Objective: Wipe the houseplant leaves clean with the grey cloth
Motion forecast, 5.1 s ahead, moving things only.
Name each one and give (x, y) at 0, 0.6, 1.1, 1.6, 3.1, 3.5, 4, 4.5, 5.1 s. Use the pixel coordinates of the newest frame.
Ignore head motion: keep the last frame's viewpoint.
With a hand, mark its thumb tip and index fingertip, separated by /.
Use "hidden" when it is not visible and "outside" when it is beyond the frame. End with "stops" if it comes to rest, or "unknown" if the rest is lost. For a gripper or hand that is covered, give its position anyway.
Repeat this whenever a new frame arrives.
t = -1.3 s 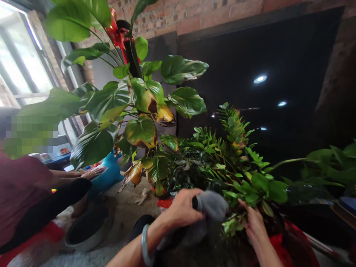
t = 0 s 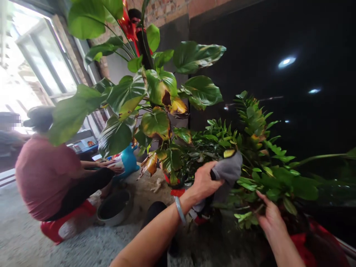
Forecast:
grey cloth: (224, 177) (221, 198) (220, 192) (218, 202) (178, 173) (178, 170) (202, 178) (220, 170) (226, 164)
left hand: (221, 186)/(222, 171) (217, 201)/(221, 186) (215, 197)/(218, 183) (209, 201)/(214, 191) (176, 180)/(172, 174) (179, 177)/(174, 174) (196, 194)/(193, 180) (215, 183)/(210, 170) (220, 179)/(218, 167)

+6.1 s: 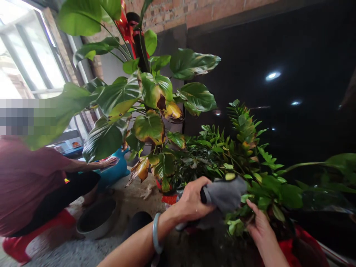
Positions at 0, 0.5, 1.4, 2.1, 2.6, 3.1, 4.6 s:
grey cloth: (222, 197) (211, 197) (191, 217) (160, 167) (160, 187) (171, 194) (222, 190)
left hand: (213, 209)/(213, 196) (201, 206)/(201, 195) (176, 223)/(181, 207) (158, 175)/(153, 169) (159, 194)/(155, 188) (167, 202)/(164, 196) (213, 197)/(212, 186)

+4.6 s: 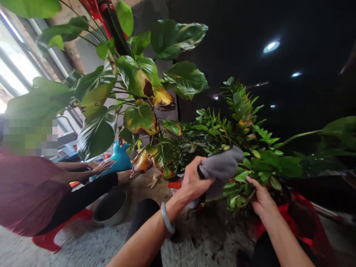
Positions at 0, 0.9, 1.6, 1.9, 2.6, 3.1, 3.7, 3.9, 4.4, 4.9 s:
grey cloth: (219, 169) (235, 208) (216, 211) (196, 196) (221, 197) (225, 205) (203, 199) (202, 200) (203, 204) (213, 163)
left hand: (211, 177)/(209, 167) (222, 214)/(226, 202) (207, 219)/(205, 205) (195, 197)/(189, 191) (219, 231)/(225, 226) (220, 219)/(215, 209) (202, 203)/(205, 198) (199, 209)/(201, 201) (192, 212)/(200, 207) (179, 174)/(179, 171)
right hand: (243, 178)/(247, 177) (248, 178)/(248, 179) (245, 178)/(245, 178) (252, 195)/(258, 194) (219, 216)/(221, 203) (228, 204)/(230, 197) (211, 221)/(208, 193) (203, 222)/(219, 192) (200, 226)/(208, 207) (207, 173)/(217, 171)

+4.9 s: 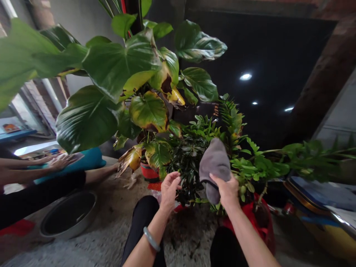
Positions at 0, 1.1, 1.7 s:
grey cloth: (215, 168) (197, 193) (197, 200)
left hand: (181, 176)/(178, 173) (178, 183)/(179, 180) (178, 185)/(178, 182)
right hand: (210, 176)/(217, 175) (199, 189)/(201, 185) (198, 196)/(201, 192)

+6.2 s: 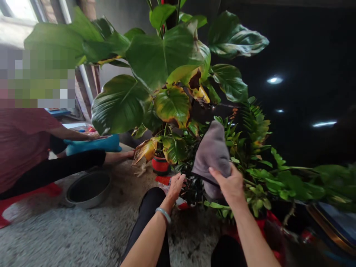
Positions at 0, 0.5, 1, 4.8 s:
grey cloth: (212, 159) (227, 165) (243, 172) (198, 161)
left hand: (186, 173)/(185, 180) (186, 172)/(187, 173) (187, 173)/(187, 173) (180, 175)/(181, 180)

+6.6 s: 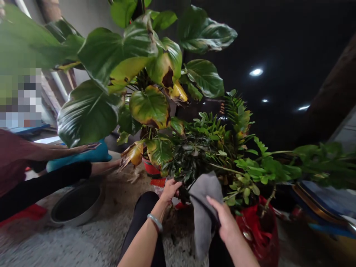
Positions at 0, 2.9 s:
grey cloth: (205, 205) (179, 181)
right hand: (206, 194)/(205, 194) (184, 186)/(183, 175)

